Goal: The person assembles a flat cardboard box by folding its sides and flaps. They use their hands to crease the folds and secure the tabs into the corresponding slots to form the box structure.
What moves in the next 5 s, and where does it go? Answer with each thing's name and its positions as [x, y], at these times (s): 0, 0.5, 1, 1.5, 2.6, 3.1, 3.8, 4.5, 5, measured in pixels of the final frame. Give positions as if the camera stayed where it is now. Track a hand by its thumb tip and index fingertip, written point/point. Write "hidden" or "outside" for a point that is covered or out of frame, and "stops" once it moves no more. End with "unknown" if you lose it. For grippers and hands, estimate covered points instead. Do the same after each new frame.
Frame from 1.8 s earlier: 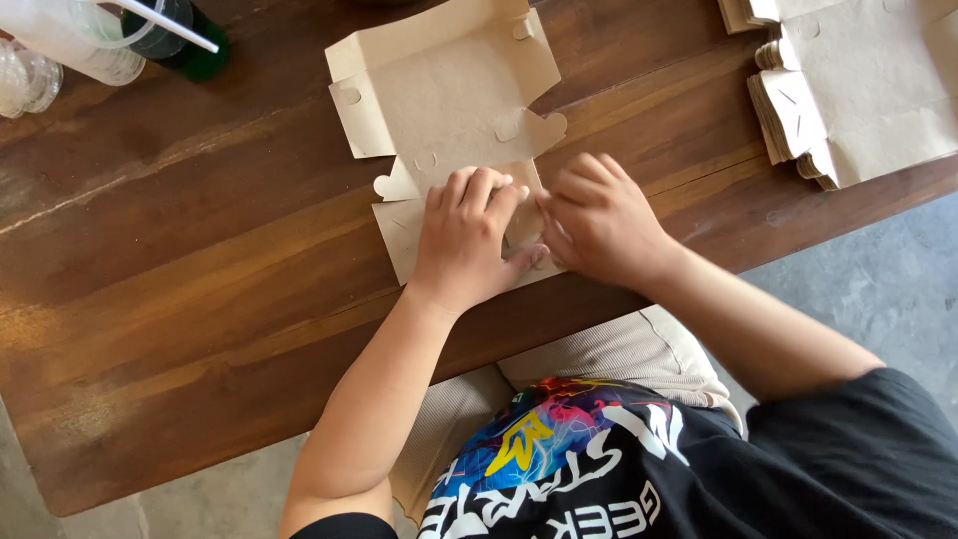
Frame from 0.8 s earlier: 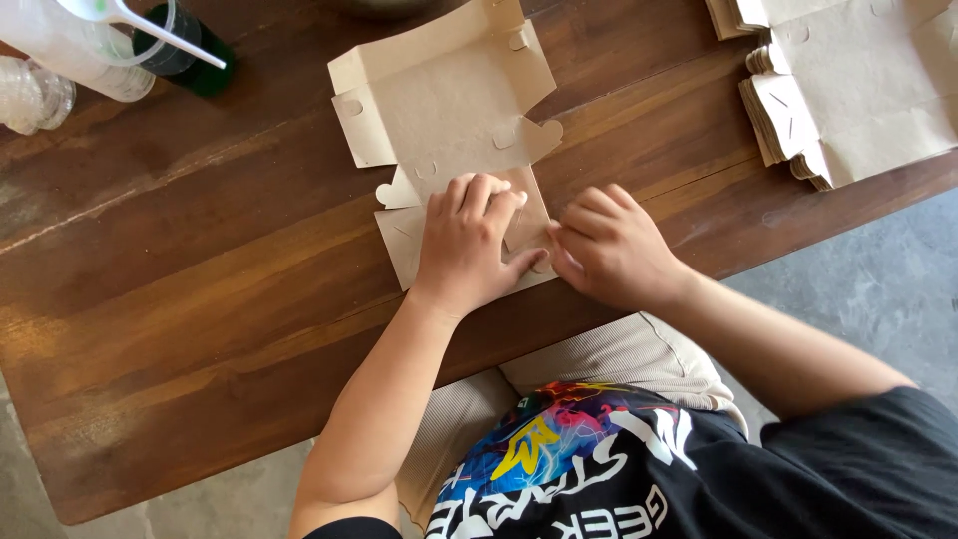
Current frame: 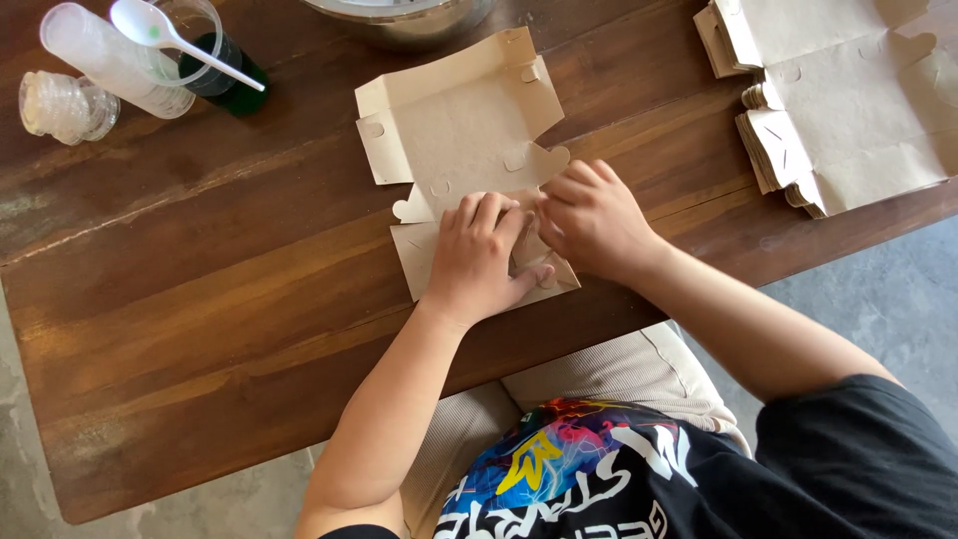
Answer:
right hand: [539, 207]/[562, 222] [560, 259]/[583, 276] [557, 264]/[580, 282] [541, 214]/[561, 229] [540, 211]/[563, 225] [549, 235]/[575, 251] [541, 212]/[565, 225] stops

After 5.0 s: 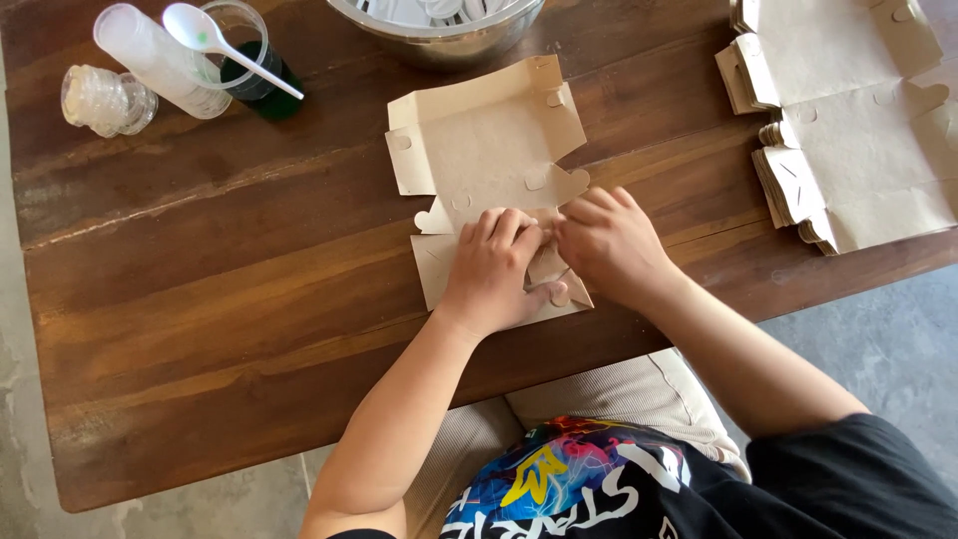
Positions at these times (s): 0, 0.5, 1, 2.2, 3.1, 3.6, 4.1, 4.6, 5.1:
left hand: [547, 291]/[541, 241] [552, 288]/[542, 240] [556, 289]/[544, 241] [451, 299]/[398, 265] [509, 288]/[469, 236] [516, 303]/[469, 250] [519, 332]/[473, 276] [516, 331]/[473, 275] [514, 292]/[462, 238]
right hand: [558, 230]/[581, 245] [567, 262]/[590, 278] [569, 266]/[591, 284] [484, 285]/[471, 223] [493, 284]/[465, 220] [496, 285]/[468, 221] [494, 285]/[465, 223] [493, 298]/[464, 225] [493, 300]/[463, 224]

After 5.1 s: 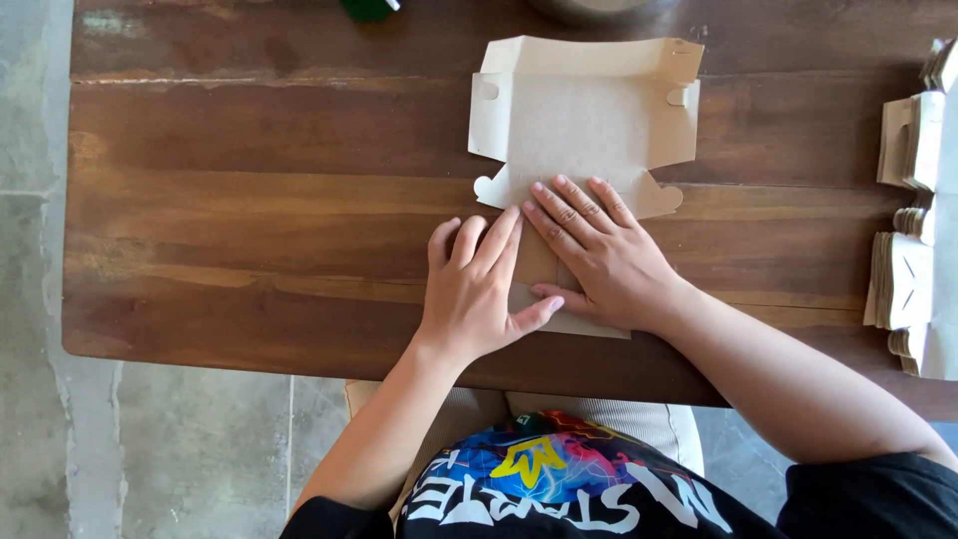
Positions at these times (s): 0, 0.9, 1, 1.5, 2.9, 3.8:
left hand: [553, 296]/[518, 221] [546, 354]/[511, 278] [549, 341]/[513, 266] [554, 353]/[512, 274] [565, 350]/[515, 273] [572, 314]/[519, 231]

